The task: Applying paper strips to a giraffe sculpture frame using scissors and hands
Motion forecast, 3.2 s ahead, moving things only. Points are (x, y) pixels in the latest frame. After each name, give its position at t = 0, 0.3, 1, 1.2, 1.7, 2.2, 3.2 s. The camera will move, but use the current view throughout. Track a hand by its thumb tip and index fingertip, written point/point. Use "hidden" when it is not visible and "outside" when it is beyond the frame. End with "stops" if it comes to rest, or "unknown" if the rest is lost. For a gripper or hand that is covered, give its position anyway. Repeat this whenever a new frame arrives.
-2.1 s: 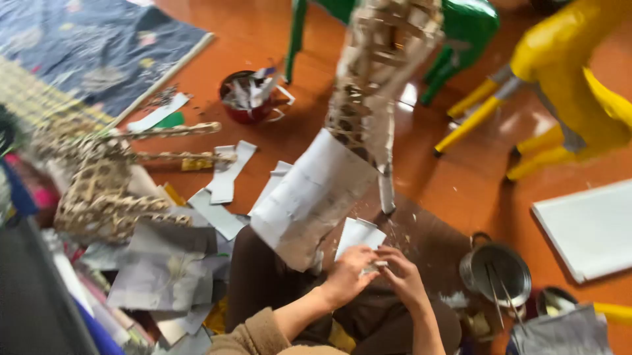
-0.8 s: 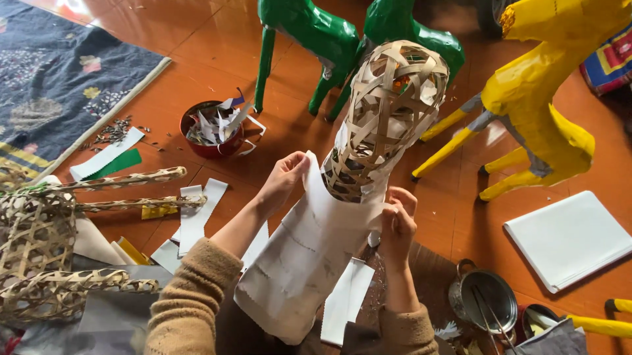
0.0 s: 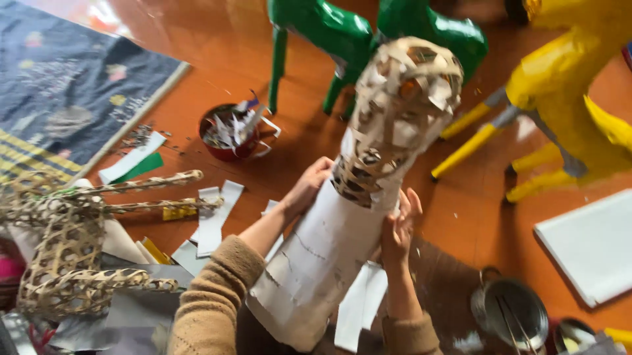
white paper strip: (354, 217) (351, 212) (348, 212) (345, 202) stops
left hand: (334, 177)/(338, 173) (341, 167)/(348, 157) (335, 157)/(341, 145) (327, 157)/(326, 144) outside/(406, 354) outside outside
right hand: (390, 215)/(409, 191) (396, 215)/(405, 191) (403, 203)/(395, 178) (427, 243)/(430, 223) (388, 322)/(390, 322) outside outside

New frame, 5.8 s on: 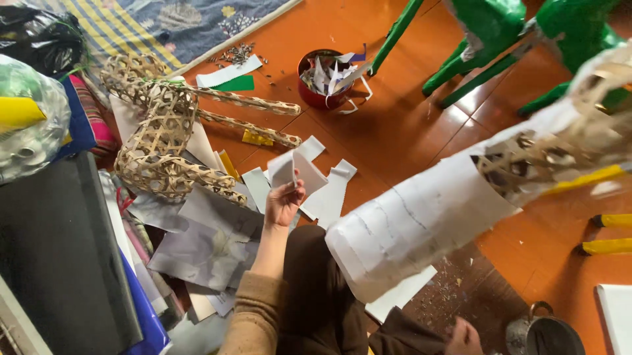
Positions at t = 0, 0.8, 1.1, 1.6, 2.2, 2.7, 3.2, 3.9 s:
long white serrated paper strip: (296, 173) outside outside outside outside outside (416, 354) outside
left hand: (296, 184)/(295, 170) outside outside outside/(406, 351) (431, 336)/(401, 341) (399, 328)/(386, 333) (396, 324)/(384, 331) (412, 330)/(399, 341)
right hand: (455, 315)/(452, 311) outside/(453, 349) outside outside outside outside outside outside

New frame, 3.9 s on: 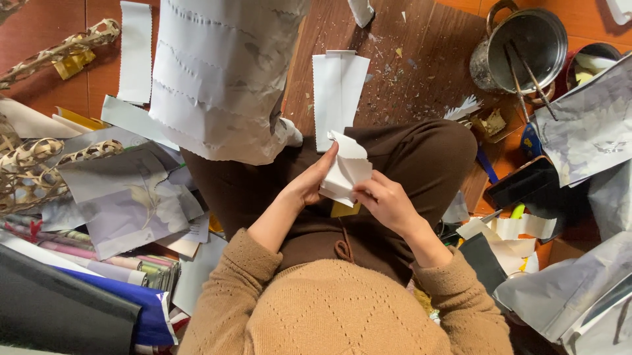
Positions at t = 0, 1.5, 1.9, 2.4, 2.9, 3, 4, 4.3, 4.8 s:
long white serrated paper strip: (345, 170) (157, 196) (142, 208) stops
white serrated paper strip: hidden (227, 206) (205, 214) (214, 245) (256, 249) (264, 241) (333, 237) (348, 229) (344, 202)
left hand: (343, 142)/(351, 156) (118, 223)/(116, 200) (165, 230)/(161, 226) (113, 243)/(113, 216) (46, 278)/(26, 255) (35, 266)/(9, 247) (268, 235)/(373, 164) (348, 202)/(368, 152) (345, 169)/(365, 131)
right hand: (355, 191)/(356, 190) (299, 206)/(272, 212) (239, 202)/(238, 203) (316, 289)/(299, 258) (552, 204)/(548, 202) (568, 204)/(571, 201) (356, 180)/(381, 180) (360, 170)/(382, 167) (366, 165)/(361, 161)

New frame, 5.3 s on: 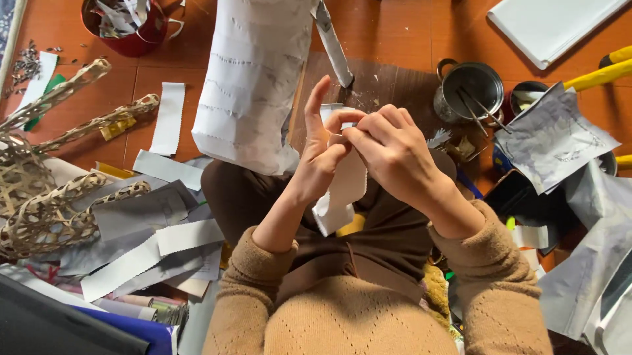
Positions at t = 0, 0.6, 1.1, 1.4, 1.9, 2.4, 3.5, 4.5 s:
white serrated paper strip: (344, 182) (389, 136) (349, 170) (347, 171) (348, 184) (369, 196) (356, 214) (361, 205)
yellow-handled scissors: hidden hidden hidden (442, 245) (442, 245) hidden (408, 241) (412, 190)
left hand: (348, 146)/(327, 81) (371, 222)/(388, 207) (321, 163)/(362, 177) (347, 171)/(364, 182) (350, 170)/(373, 179) (375, 173)/(385, 167) (378, 204)/(387, 221) (380, 207)/(386, 172)
right hand: (355, 131)/(347, 133) (438, 42)/(426, 43) (359, 202)/(354, 204) (361, 209)/(356, 206) (360, 216)/(362, 237) (446, 242)/(443, 249) (439, 242)/(384, 241) (387, 198)/(398, 178)

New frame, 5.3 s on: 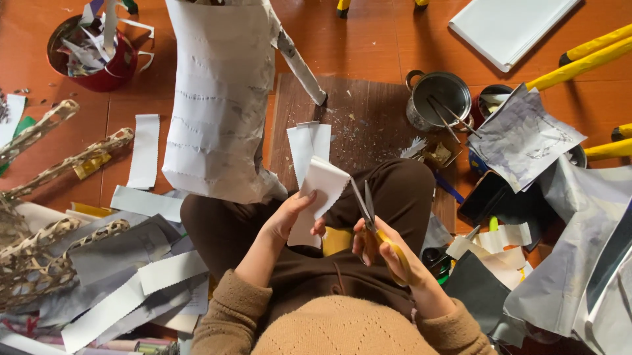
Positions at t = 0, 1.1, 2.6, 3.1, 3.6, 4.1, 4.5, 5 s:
white serrated paper strip: (318, 197) (331, 207) (339, 165) (351, 151) (326, 155) (305, 157) (304, 158) (309, 160)
yellow-handled scissors: (375, 232) (373, 232) hidden hidden hidden hidden hidden (401, 264)
thin glue brush: (443, 119) (443, 119) (443, 119) (443, 119) (409, 122) (345, 155) (300, 155) (305, 196)
left hand: (314, 193)/(325, 191) (331, 205)/(330, 219) (339, 164)/(342, 166) (338, 159)/(339, 156) (312, 161)/(314, 162) (307, 168)/(297, 168) (300, 174)/(294, 178) (304, 172)/(301, 175)
right hand: (387, 247)/(355, 230) (396, 235)/(354, 227) (349, 139)/(336, 136) (394, 128)/(402, 117) (400, 139)/(407, 129) (358, 157)/(355, 145) (325, 176)/(314, 164) (327, 223)/(325, 211)

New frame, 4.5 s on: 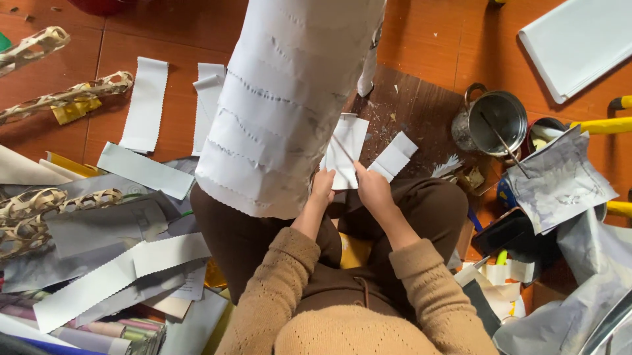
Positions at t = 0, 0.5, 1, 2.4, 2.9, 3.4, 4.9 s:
white serrated paper strip: (344, 153) (343, 153) (344, 156) (344, 161) (361, 173) (392, 214) outside
thin glue brush: (346, 153) (350, 207) (376, 197) (471, 138) (498, 157) stops
left hand: (338, 172)/(326, 171) (336, 166)/(329, 166) (336, 173)/(333, 173) (334, 176)/(324, 170) (347, 165)/(346, 163) (373, 215)/(388, 203) outside
right hand: (364, 179)/(355, 163) (366, 238)/(363, 222) (389, 234)/(387, 207) (462, 141)/(459, 141) (378, 199)/(376, 163) (389, 214)/(382, 204) outside

